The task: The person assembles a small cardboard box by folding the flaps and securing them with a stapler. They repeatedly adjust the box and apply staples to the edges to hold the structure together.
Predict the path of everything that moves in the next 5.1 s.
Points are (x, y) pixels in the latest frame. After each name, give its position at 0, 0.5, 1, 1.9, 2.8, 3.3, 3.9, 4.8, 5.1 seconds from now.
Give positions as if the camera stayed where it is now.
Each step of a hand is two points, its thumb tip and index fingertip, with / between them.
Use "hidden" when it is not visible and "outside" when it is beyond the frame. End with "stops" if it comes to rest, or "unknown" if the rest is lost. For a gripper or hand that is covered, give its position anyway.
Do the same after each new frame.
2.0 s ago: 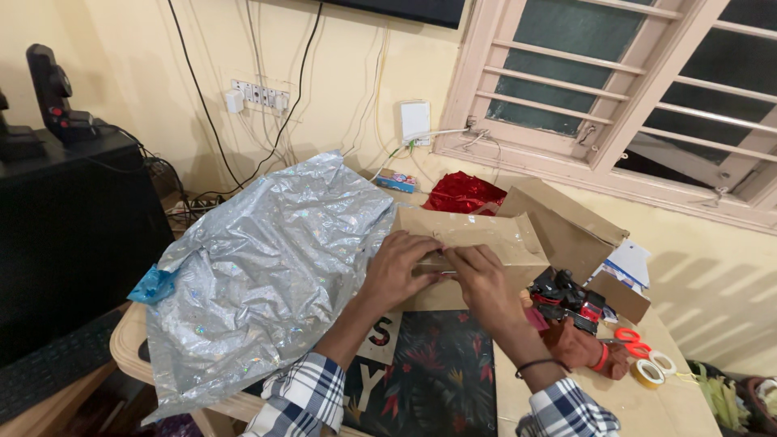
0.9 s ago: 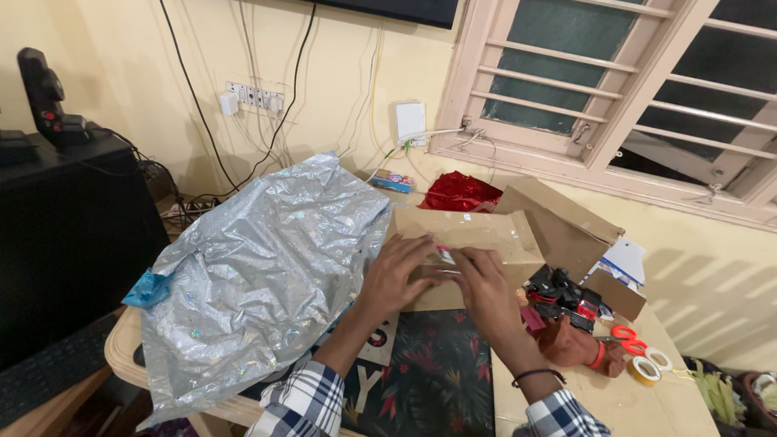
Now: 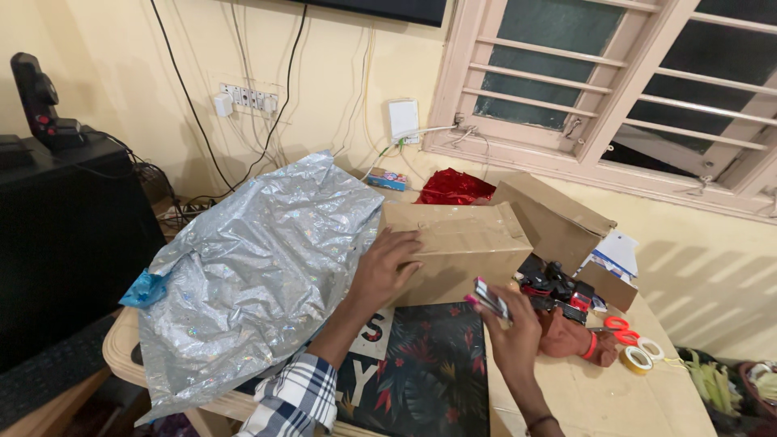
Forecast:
pink and silver stapler: (489, 300) (508, 347) (500, 318) (430, 269) (419, 269) (426, 274) (428, 281) (513, 302) (506, 336)
left hand: (421, 265)/(420, 246) (405, 220)/(376, 188) (413, 239)/(402, 204) (414, 246)/(412, 237) (406, 242)/(411, 236) (424, 263)/(426, 245) (427, 289)/(427, 272) (418, 275)/(417, 262) (422, 280)/(417, 265)
right hand: (479, 307)/(491, 287) (502, 356)/(510, 337) (491, 328)/(505, 305) (434, 286)/(431, 258) (435, 291)/(425, 266) (449, 309)/(431, 272) (448, 303)/(433, 276) (506, 305)/(517, 286) (497, 339)/(506, 323)

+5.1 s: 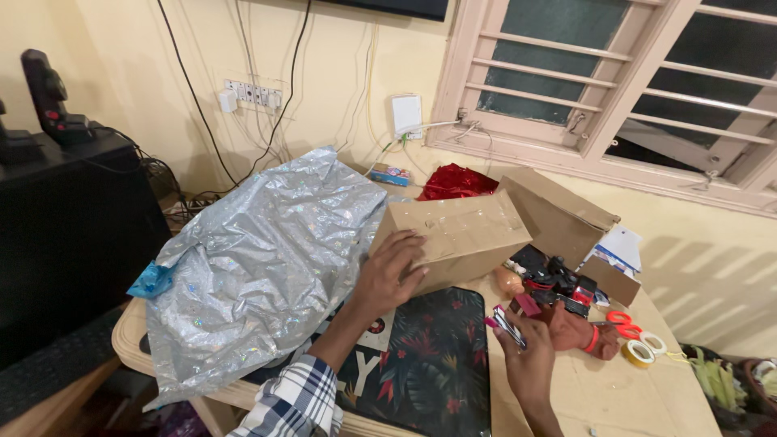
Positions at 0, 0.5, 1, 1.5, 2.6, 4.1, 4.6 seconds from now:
cardboard box with blue and white Nachos print: (452, 242) (468, 249) (473, 258) (478, 258) (466, 230) (461, 236) (462, 243)
pink and silver stapler: (507, 327) (518, 351) (544, 366) stops
left hand: (425, 270)/(420, 255) (417, 250)/(392, 212) (431, 266)/(398, 224) (404, 246)/(405, 244) (414, 219)/(390, 193) (422, 228)/(415, 204) (357, 236)/(357, 230)
right hand: (499, 330)/(508, 314) (509, 359)/(514, 335) (527, 322)/(533, 317) (575, 275)/(546, 263) (506, 309)/(504, 282) (492, 262)/(525, 240) (567, 272)/(553, 276)

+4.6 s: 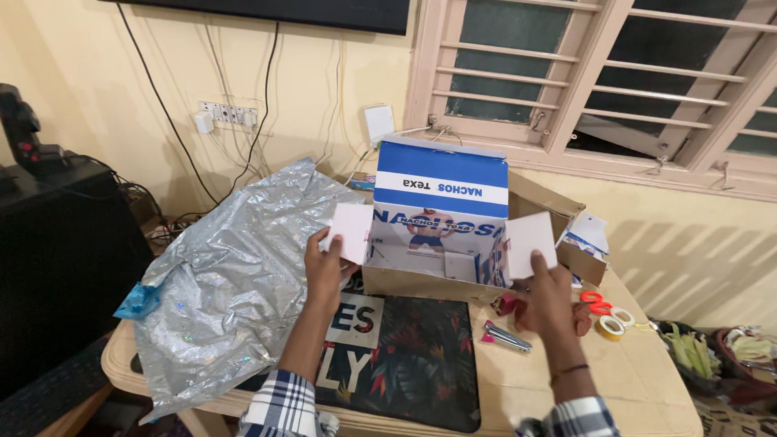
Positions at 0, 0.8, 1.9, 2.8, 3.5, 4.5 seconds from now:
cardboard box with blue and white Nachos print: (437, 237) (441, 240) (429, 259) (419, 255) (417, 254) (413, 245)
left hand: (337, 238)/(337, 233) (370, 252)/(365, 253) (368, 258)/(356, 222) (373, 237)/(375, 224) (369, 247)/(376, 226) (387, 244)/(372, 218)
right hand: (535, 255)/(523, 260) (499, 275)/(501, 276) (470, 286)/(478, 275) (467, 287)/(482, 271) (475, 283)/(482, 257) (513, 310)/(510, 304)

